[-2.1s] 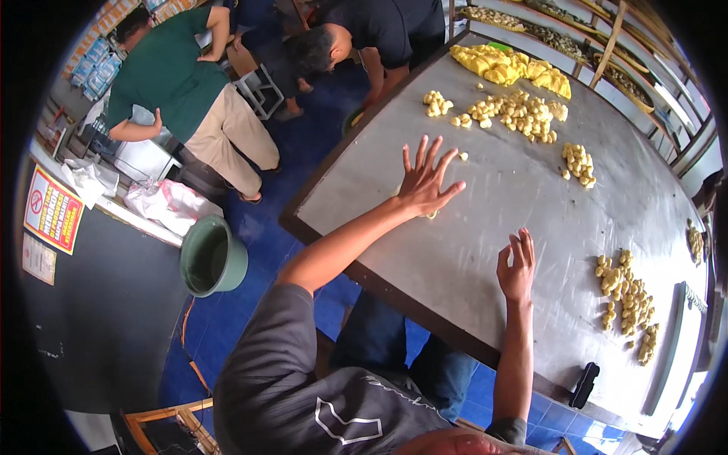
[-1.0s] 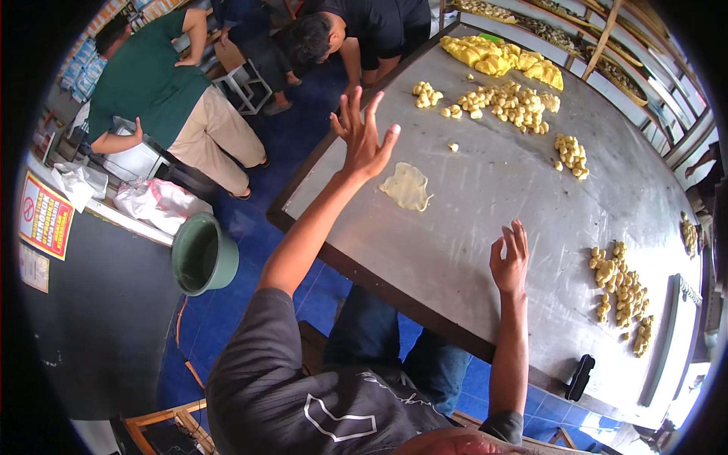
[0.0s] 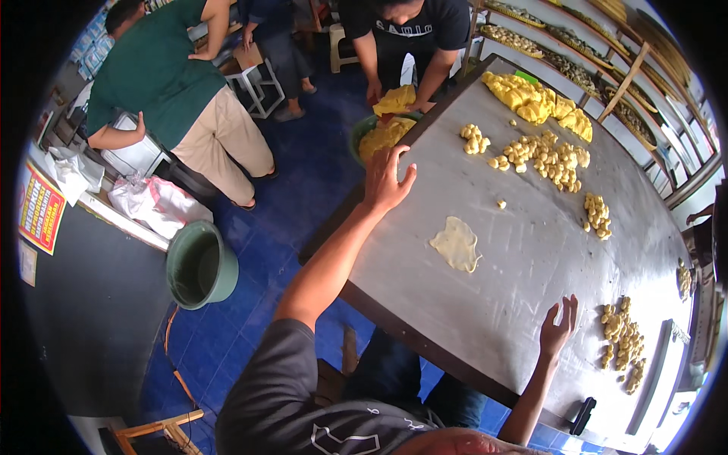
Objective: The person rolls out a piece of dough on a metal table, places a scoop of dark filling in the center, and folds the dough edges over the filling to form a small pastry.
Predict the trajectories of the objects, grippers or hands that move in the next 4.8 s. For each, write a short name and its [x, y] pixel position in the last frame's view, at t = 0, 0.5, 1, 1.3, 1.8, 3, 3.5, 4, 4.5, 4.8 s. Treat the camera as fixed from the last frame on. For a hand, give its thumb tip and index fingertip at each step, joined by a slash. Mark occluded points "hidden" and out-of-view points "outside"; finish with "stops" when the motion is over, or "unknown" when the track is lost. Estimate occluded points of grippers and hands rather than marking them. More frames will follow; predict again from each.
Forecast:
left hand: [413, 166]/[409, 148] [413, 168]/[411, 156] [412, 170]/[411, 163] [413, 171]/[411, 164] [412, 169]/[410, 163] [412, 170]/[410, 165] [411, 171]/[408, 166] [410, 167]/[406, 164] [405, 164]/[398, 166] [404, 166]/[397, 169]

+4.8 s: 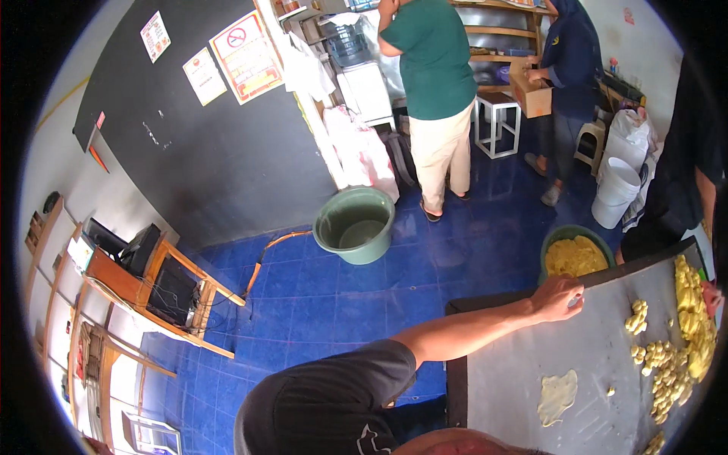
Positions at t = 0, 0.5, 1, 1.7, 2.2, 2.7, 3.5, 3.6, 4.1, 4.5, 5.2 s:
left hand: [582, 301]/[575, 299] [582, 304]/[576, 301] [584, 306]/[578, 304] [582, 300]/[579, 297] [583, 302]/[577, 300] [581, 302]/[574, 301] [678, 329]/[688, 312] [686, 324]/[694, 306] [681, 332]/[686, 317] [681, 327]/[685, 316] [683, 329]/[688, 325]
right hand: outside outside outside [655, 418]/[660, 415] [637, 418]/[641, 417] outside outside outside outside outside outside

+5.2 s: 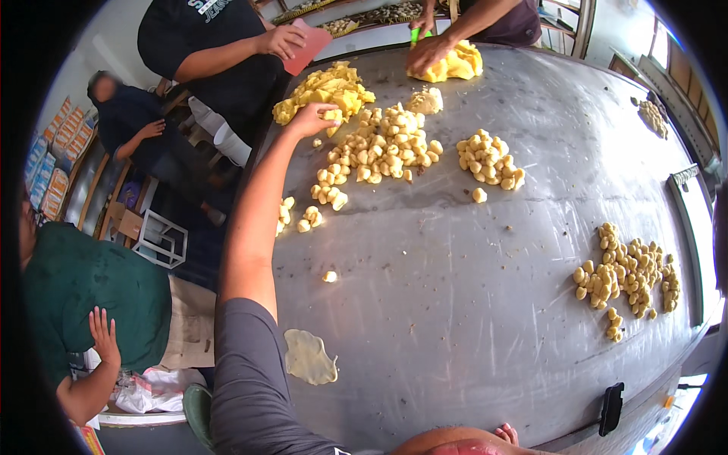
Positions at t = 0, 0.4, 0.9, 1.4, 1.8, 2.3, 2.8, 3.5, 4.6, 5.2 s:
large chunk of yellow filling: [332, 117] [342, 118] [395, 303] [397, 331] [393, 334] [367, 304] [351, 332] stops
small ball of yellow filling: hidden hidden hidden hidden hidden hidden [320, 308] [310, 355] [309, 361] [309, 361]
left hand: [337, 119]/[339, 110] [340, 127]/[346, 115] [392, 299]/[397, 280] [384, 335]/[408, 317] [380, 328]/[400, 317] [356, 311]/[359, 294] [319, 318]/[325, 301] [300, 365]/[309, 346] [338, 331]/[346, 309] [332, 321]/[334, 312]
right hand: [480, 446]/[486, 434] [478, 449]/[482, 436] [482, 441]/[487, 436] [487, 435]/[492, 429] stops

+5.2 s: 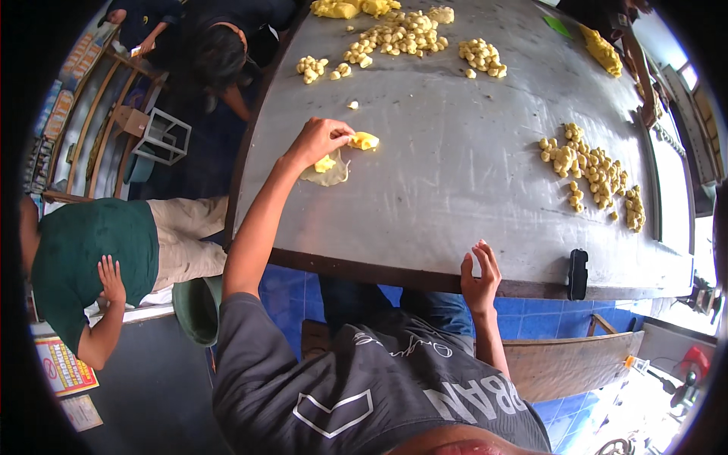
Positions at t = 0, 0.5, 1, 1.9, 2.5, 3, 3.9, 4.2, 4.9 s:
left hand: [348, 135]/[350, 130] [317, 157]/[318, 147] [331, 180]/[326, 147] [317, 173]/[326, 151] [322, 170]/[333, 156] [326, 172]/[335, 161] [318, 172]/[330, 158] [336, 190]/[323, 148] [344, 181]/[330, 142]

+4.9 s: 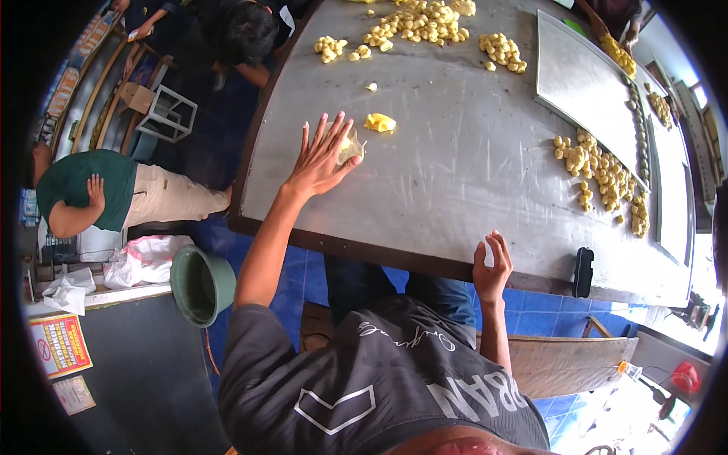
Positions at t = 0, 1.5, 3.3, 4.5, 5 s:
left hand: [361, 162]/[349, 121] [342, 151]/[343, 131] [342, 150]/[326, 102] [322, 130]/[324, 125] [324, 124]/[324, 122]

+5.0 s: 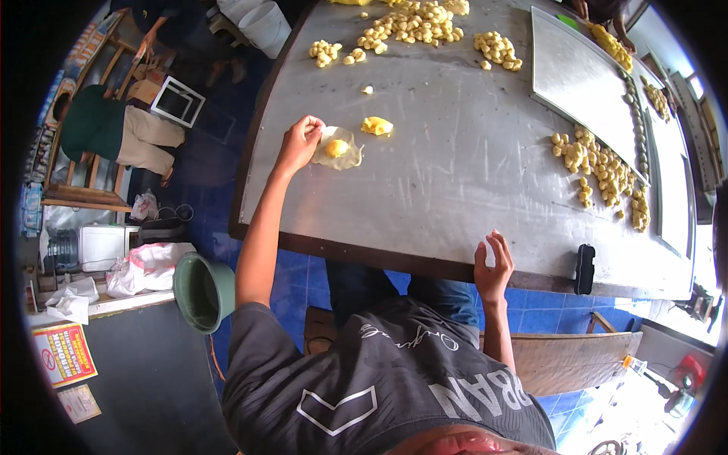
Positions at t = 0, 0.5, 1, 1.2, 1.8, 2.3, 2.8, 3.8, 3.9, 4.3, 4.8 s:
left hand: [320, 129]/[320, 127] [322, 131]/[318, 113] [343, 178]/[336, 144] [335, 170]/[325, 137] [368, 134]/[370, 119] [359, 122]/[360, 119] [336, 153]/[338, 145] [346, 149]/[308, 112] [345, 149]/[306, 111] [341, 157]/[303, 108] [340, 153]/[328, 119]

